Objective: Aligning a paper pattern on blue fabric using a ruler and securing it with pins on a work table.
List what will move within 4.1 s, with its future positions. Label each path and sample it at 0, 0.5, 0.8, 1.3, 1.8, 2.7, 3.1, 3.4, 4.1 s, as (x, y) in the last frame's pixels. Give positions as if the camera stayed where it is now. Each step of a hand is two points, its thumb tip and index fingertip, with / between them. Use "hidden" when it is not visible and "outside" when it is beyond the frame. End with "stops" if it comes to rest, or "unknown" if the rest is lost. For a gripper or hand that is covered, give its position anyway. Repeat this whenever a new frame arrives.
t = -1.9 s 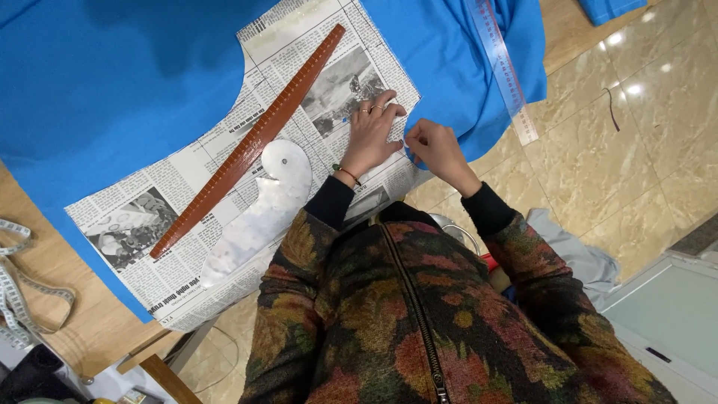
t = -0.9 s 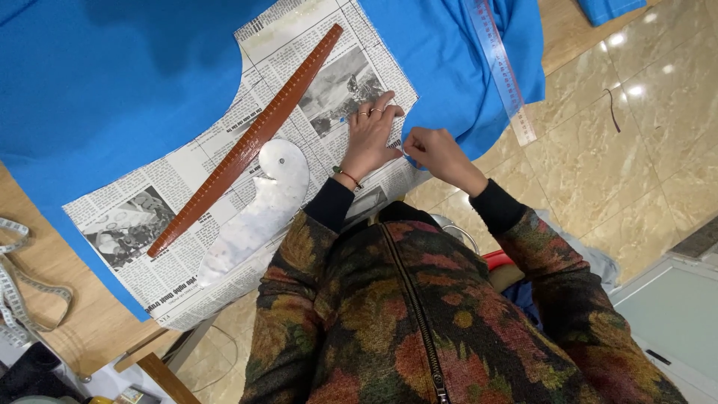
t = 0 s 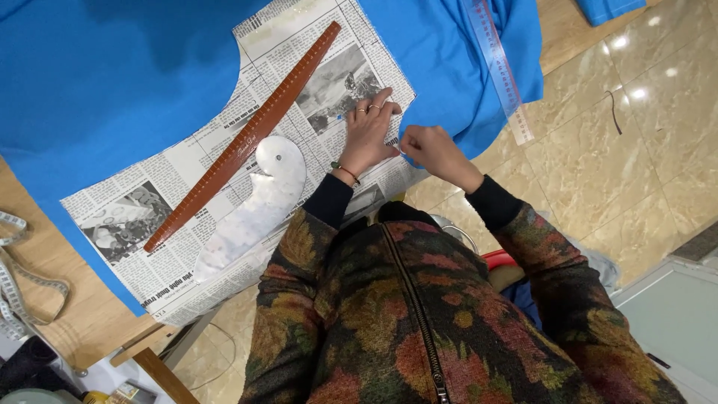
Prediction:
small white tailor's chalk: (399, 150) (422, 155) (424, 137) (416, 142) (411, 151) (406, 154) stops
left hand: (394, 155)/(397, 115) (395, 154)/(398, 116) (393, 154)/(389, 135) (401, 176)/(397, 162) (401, 181)/(401, 162) stops
right hand: (403, 144)/(406, 152) (420, 150)/(420, 154) (426, 141)/(422, 133) (418, 146)/(418, 143) (415, 152)/(416, 150) (411, 153)/(411, 152) stops

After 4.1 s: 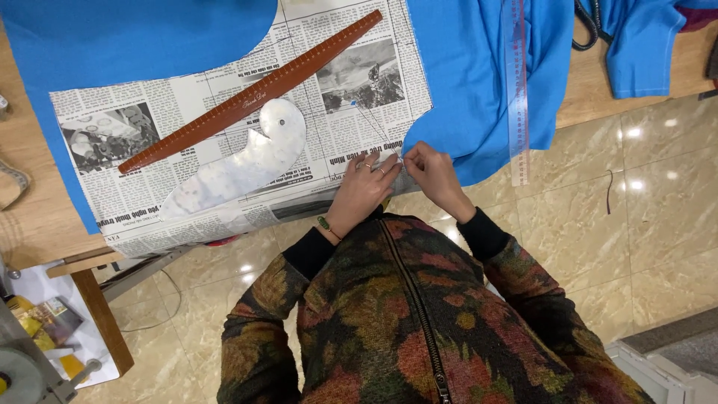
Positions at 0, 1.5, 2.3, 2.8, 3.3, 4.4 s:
small white tailor's chalk: (402, 160) (417, 161) (399, 156) (408, 154) (400, 159) (413, 154)

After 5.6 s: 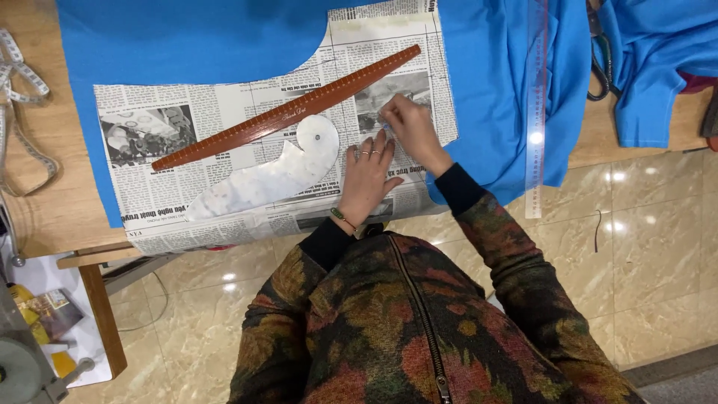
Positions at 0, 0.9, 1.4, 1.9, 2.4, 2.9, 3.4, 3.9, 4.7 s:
small white tailor's chalk: (383, 120) (384, 120) (392, 127) (396, 130) (394, 132) (321, 118) (118, 163) (119, 161) (107, 157)
left hand: (402, 178)/(392, 143) (402, 178)/(391, 143) (398, 180)/(392, 142) (344, 156)/(317, 132) (334, 164)/(308, 148) (193, 168)/(153, 165) (196, 174)/(143, 165) (201, 170)/(147, 164) (201, 171)/(151, 163)
right hand: (384, 112)/(385, 113) (397, 119)/(398, 123) (391, 125)/(392, 122) (397, 127)/(397, 126) (397, 129)/(399, 130) (320, 123)/(319, 120) (119, 164)/(117, 161) (120, 162)/(123, 159) (104, 154)/(106, 154)

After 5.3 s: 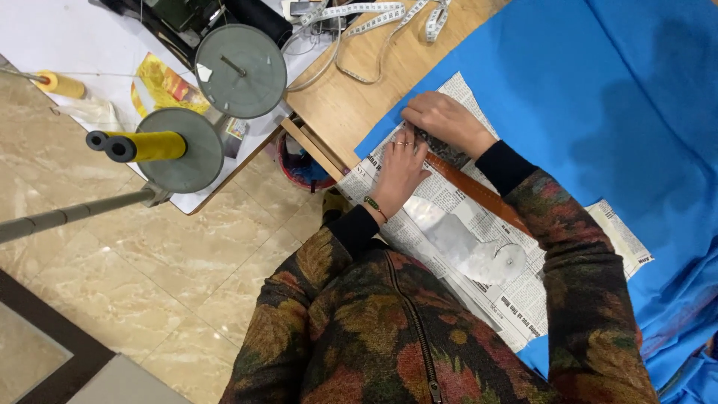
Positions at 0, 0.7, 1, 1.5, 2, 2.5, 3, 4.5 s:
small white tailor's chalk: (403, 118) (397, 123) (388, 128) (386, 130) (404, 118) (396, 122) (446, 109) (446, 79)
left hand: (429, 176)/(417, 141) (430, 179)/(416, 143) (430, 179)/(416, 141) (429, 180)/(417, 145) (430, 181)/(415, 142) (429, 181)/(415, 145) (446, 177)/(438, 142) (455, 147)/(447, 112)
right hand: (406, 114)/(414, 119) (399, 121)/(403, 122) (394, 125)/(398, 128) (389, 128)/(400, 133) (407, 112)/(411, 119) (403, 121)/(408, 122) (444, 109)/(447, 107) (460, 75)/(453, 80)

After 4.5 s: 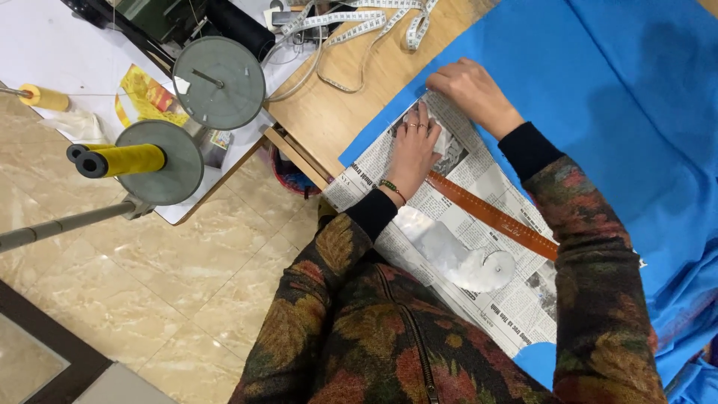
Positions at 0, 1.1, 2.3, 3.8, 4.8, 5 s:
small white tailor's chalk: (427, 88) (432, 82) (449, 73) (471, 115) (471, 109) (463, 99)
left hand: (440, 154)/(431, 120) (444, 154)/(431, 125) (455, 153)/(436, 112) (454, 155)/(459, 123) (457, 153)/(466, 127) (458, 153)/(464, 129)
right hand: (441, 84)/(434, 88) (448, 73)/(444, 84) (453, 66)/(454, 74) (474, 114)/(473, 111) (473, 104)/(475, 111) (466, 92)/(467, 102)

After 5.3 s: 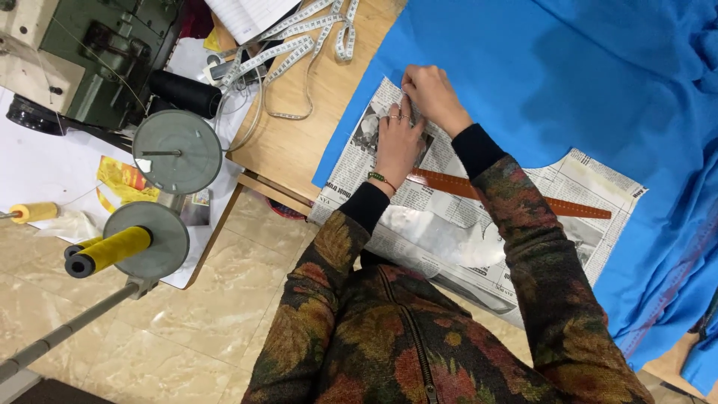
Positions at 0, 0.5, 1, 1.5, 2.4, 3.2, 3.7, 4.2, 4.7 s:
small white tailor's chalk: (404, 89) (441, 107) (484, 149) (446, 125) (470, 143) (503, 153) (577, 253) (596, 367) (655, 365)
left hand: (425, 142)/(423, 112) (424, 141)/(423, 112) (461, 171)/(451, 136) (463, 170)/(451, 136) (471, 185)/(465, 145) (473, 193)/(469, 151) (465, 184)/(473, 148) (470, 186)/(481, 152) (464, 180)/(463, 151)
right hand: (410, 82)/(408, 89) (441, 104)/(446, 110) (484, 153)/(483, 146) (447, 121)/(447, 121) (472, 138)/(474, 141) (505, 152)/(507, 156) (581, 250)/(580, 248) (597, 365)/(597, 369) (662, 367)/(659, 366)

